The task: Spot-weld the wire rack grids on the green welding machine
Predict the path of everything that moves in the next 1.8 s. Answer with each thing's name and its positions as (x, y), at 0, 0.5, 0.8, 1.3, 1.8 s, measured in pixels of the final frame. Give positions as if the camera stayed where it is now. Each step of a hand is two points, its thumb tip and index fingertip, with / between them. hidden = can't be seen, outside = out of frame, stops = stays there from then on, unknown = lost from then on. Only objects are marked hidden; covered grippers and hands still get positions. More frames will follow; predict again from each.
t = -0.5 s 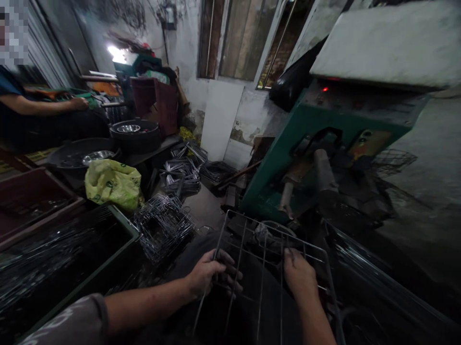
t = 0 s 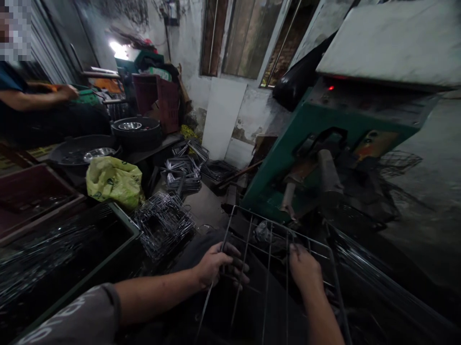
wire rack grid: (270, 280) (275, 270) (276, 267) (275, 270) (292, 277)
left hand: (232, 263)/(236, 254) (241, 248)/(241, 240) (240, 247)/(241, 239) (241, 246)/(241, 239) (257, 254)/(259, 245)
right hand: (291, 246)/(287, 246) (295, 234)/(291, 238) (295, 232)/(291, 235) (295, 232)/(290, 234) unknown

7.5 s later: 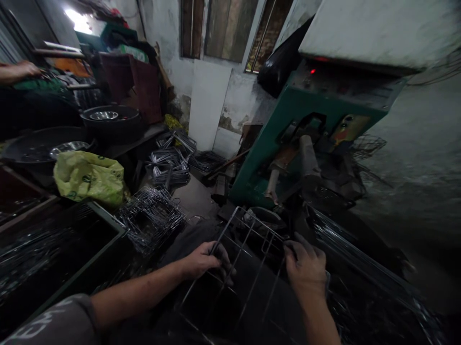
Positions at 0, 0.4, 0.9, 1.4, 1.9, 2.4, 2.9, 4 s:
wire rack grid: (256, 278) (256, 276) (265, 265) (265, 252) (268, 249) (271, 245) (270, 245) (255, 246)
small rectangular wire loop: (272, 245) (272, 244) hidden hidden hidden hidden hidden (264, 205)
left hand: (224, 267)/(225, 260) (222, 268)/(224, 260) (228, 256)/(230, 247) (235, 240)/(237, 232) (238, 235)/(241, 228) (243, 230)/(245, 224) (242, 232)/(245, 225) (220, 229)/(218, 224)
right hand: (285, 247)/(284, 243) (282, 248)/(280, 243) (293, 234)/(288, 229) (290, 222)/(286, 219) (292, 217)/(288, 216) (294, 213)/(289, 213) (292, 213)/(287, 213) (309, 264)/(305, 263)

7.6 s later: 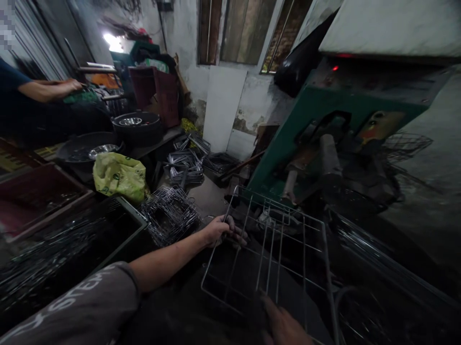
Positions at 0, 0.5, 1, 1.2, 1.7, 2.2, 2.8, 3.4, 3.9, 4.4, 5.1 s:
wire rack grid: (268, 254) (274, 251) (278, 245) (283, 243) (289, 233) (289, 231) (288, 220) (278, 194) (273, 184) (277, 177) (275, 177)
small rectangular wire loop: (276, 212) (285, 213) (290, 207) (294, 203) (298, 196) (297, 194) hidden hidden hidden hidden hidden
left hand: (231, 234)/(232, 228) (237, 227)/(238, 221) (241, 218)/(242, 213) (244, 214)/(246, 209) (250, 209)/(251, 204) (251, 209)/(251, 204) (251, 202)/(250, 197) (244, 189)/(242, 183) (244, 181)/(242, 176) (248, 175)/(246, 169) (249, 175)/(248, 169)

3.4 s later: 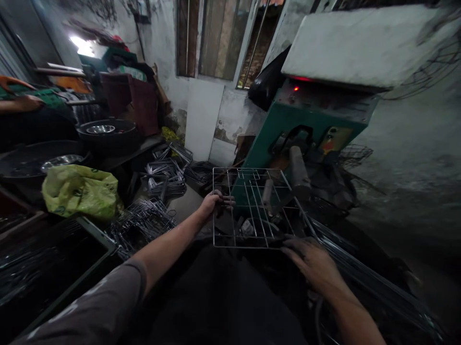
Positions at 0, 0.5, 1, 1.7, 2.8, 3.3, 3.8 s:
wire rack grid: (256, 206) (251, 196) (254, 188) (253, 188) (259, 191) (253, 220) (246, 256)
left hand: (222, 202)/(220, 196) (223, 194)/(220, 188) (227, 187)/(224, 180) (228, 186)/(226, 180) (241, 219)/(236, 214) unknown
right hand: (285, 249)/(282, 246) (280, 227)/(279, 230) (282, 215)/(281, 218) (281, 216)/(280, 217) (296, 325)/(292, 319) (301, 332)/(294, 323) unknown

